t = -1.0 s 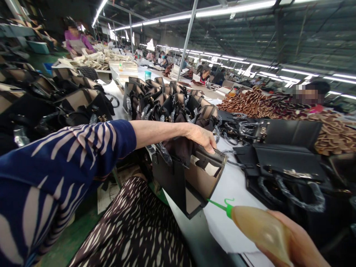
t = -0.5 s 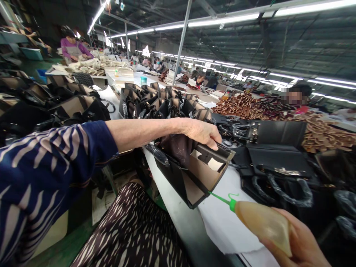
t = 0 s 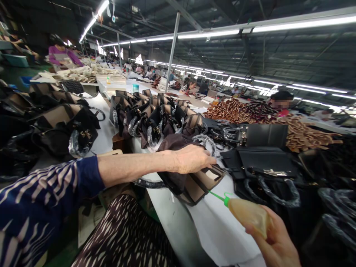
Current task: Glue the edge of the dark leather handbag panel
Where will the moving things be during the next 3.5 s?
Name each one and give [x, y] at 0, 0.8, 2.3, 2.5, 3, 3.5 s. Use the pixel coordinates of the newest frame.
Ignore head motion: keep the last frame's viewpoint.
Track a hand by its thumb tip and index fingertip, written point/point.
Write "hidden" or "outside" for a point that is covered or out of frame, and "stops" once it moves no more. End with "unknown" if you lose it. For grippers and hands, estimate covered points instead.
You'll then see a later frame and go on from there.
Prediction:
dark leather handbag with tan interior: [186, 174] [180, 182] [178, 186] [178, 188] [173, 195] [171, 197]
glue squeeze bottle with green nozzle: [247, 214] hidden [236, 219] [235, 222] [234, 226] [237, 229]
left hand: [209, 167]/[207, 167] [203, 179]/[206, 174] [201, 186]/[205, 176] [201, 188]/[206, 177] [193, 198]/[199, 185] [191, 199]/[198, 186]

